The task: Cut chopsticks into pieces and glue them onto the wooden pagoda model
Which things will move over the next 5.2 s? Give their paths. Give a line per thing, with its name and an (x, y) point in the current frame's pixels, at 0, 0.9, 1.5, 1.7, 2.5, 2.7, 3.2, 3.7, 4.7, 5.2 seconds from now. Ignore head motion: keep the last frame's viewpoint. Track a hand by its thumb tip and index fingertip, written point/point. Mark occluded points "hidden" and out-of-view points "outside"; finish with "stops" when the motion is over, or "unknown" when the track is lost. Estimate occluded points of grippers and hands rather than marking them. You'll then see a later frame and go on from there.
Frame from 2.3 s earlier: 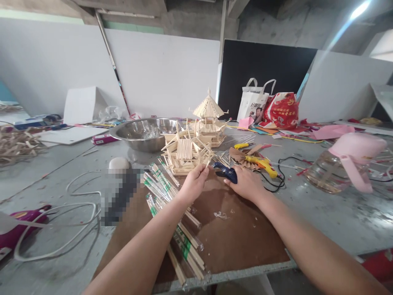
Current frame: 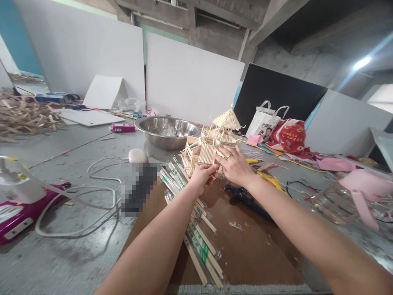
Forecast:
longer cut chopstick piece: (214, 161) (215, 160) (215, 160) (219, 163) (236, 206) stops
left hand: (219, 165)/(216, 171) (219, 166)/(217, 171) (218, 164)/(218, 170) (219, 166)/(220, 172) (228, 205)/(226, 207) (229, 209)/(227, 207) (233, 206)/(229, 207) stops
right hand: (222, 164)/(214, 156) (223, 165)/(214, 155) (223, 166)/(214, 155) (230, 168)/(221, 155) (245, 169)/(245, 166) (240, 167)/(240, 165) (235, 165)/(235, 162) (229, 163)/(229, 160) (235, 167)/(235, 165) (239, 167)/(239, 164)

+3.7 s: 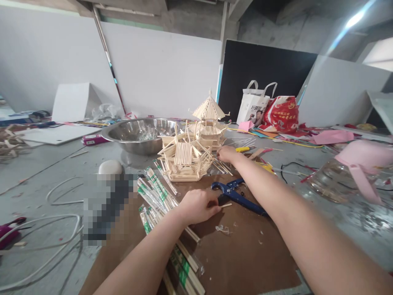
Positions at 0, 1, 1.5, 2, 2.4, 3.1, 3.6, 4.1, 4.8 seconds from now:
short cut chopstick piece: hidden hidden hidden hidden hidden (207, 168) (201, 170) (210, 177) (212, 184)
left hand: (219, 209)/(215, 209) (219, 209)/(215, 209) (219, 208)/(214, 208) (219, 208)/(214, 208) (219, 208)/(214, 208) (209, 175)/(211, 178) (201, 170)/(199, 177) (207, 182)/(206, 188) (209, 187)/(209, 193)
right hand: (217, 158)/(217, 155) (224, 162)/(224, 159) (227, 161)/(228, 158) (230, 162)/(231, 158) (227, 162)/(228, 160) (209, 170)/(210, 171) (205, 163)/(207, 167) (236, 162)/(237, 160) (232, 166)/(233, 165)

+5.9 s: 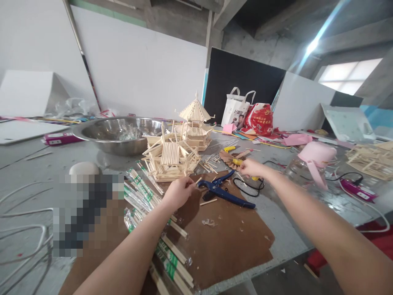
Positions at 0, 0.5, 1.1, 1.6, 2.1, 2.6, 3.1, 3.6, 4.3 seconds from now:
short cut chopstick piece: hidden hidden (205, 168) (185, 169) (178, 161) (180, 159) (180, 159) (183, 159) (185, 161)
left hand: (195, 185)/(195, 189) (191, 186)/(192, 188) (196, 177)/(197, 179) (184, 167)/(188, 176) (180, 165)/(183, 171) (181, 163)/(180, 172) (183, 164)/(179, 171) stops
right hand: (239, 175)/(240, 173) (239, 176)/(240, 174) (206, 166)/(207, 168) (194, 172)/(191, 173) (188, 159)/(188, 152) (183, 161)/(179, 153) (186, 163)/(179, 155) (190, 161)/(181, 149) (190, 163)/(182, 151)

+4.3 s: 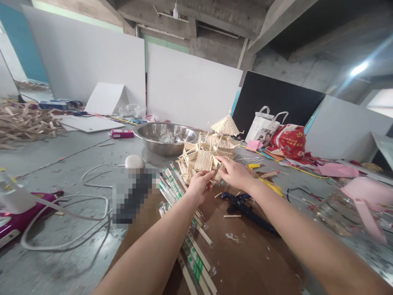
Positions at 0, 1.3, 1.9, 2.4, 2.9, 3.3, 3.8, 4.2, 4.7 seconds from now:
short cut chopstick piece: (217, 167) (218, 167) (225, 191) (226, 196) (225, 193) (226, 193) (226, 194) (227, 196) (225, 204)
left hand: (216, 171)/(210, 175) (214, 172)/(213, 176) (224, 198)/(217, 203) (222, 202)/(219, 207) (220, 200)/(217, 207) (221, 198)/(218, 207) (221, 199)/(218, 206) (221, 201)/(218, 206) (217, 205)/(219, 205)
right hand: (221, 170)/(215, 158) (226, 169)/(220, 155) (255, 167)/(250, 164) (240, 170)/(239, 167) (235, 169)/(234, 166) (238, 171)/(239, 174) (244, 177)/(245, 180) (241, 177)/(240, 181) (249, 195)/(241, 196)

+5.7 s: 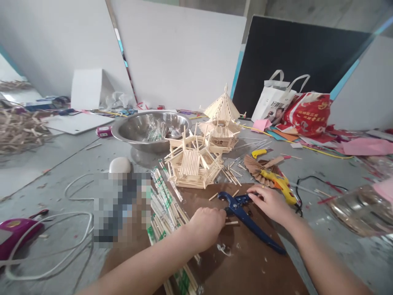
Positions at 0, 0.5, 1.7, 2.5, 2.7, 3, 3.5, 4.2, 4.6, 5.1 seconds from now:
longer cut chopstick piece: (230, 223) (236, 212) (209, 177) (199, 169) (199, 170) (199, 170) (199, 169) (205, 179) (226, 216) (229, 226)
left hand: (217, 226)/(219, 222) (229, 221)/(227, 228) (205, 179)/(206, 183) (203, 177)/(205, 180) (203, 179)/(205, 179) (202, 181)/(200, 180) (200, 179)/(202, 180) (210, 188)/(208, 193) (223, 220)/(219, 226) (221, 224)/(220, 226)
right hand: (250, 194)/(247, 194) (243, 205)/(238, 204) (222, 181)/(223, 187) (207, 171)/(200, 161) (208, 172)/(200, 161) (208, 171)/(200, 161) (208, 171)/(200, 161) (246, 177)/(242, 171) (244, 182)/(239, 183) (239, 186)/(241, 192)

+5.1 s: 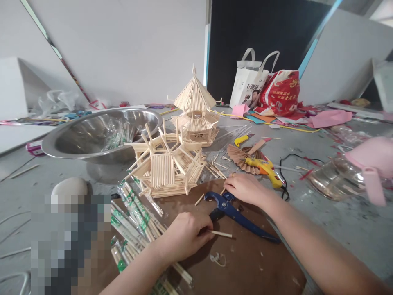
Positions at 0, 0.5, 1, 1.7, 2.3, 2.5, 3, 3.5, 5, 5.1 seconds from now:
longer cut chopstick piece: (221, 234) (220, 237) (221, 240) (221, 241) (220, 243) (216, 245) stops
short cut chopstick piece: hidden hidden hidden hidden hidden (210, 151) (189, 182) (176, 177) (181, 176) (181, 176)
left hand: (212, 234)/(211, 236) (214, 236)/(213, 238) (216, 238)/(215, 238) (215, 241)/(215, 236) (213, 241)/(215, 235) (208, 222)/(211, 227) (187, 195)/(194, 192) (178, 187)/(184, 192) (180, 187)/(179, 194) (180, 187)/(179, 194)
right hand: (226, 184)/(229, 189) (227, 184)/(228, 189) (227, 180)/(227, 184) (219, 158)/(218, 152) unknown

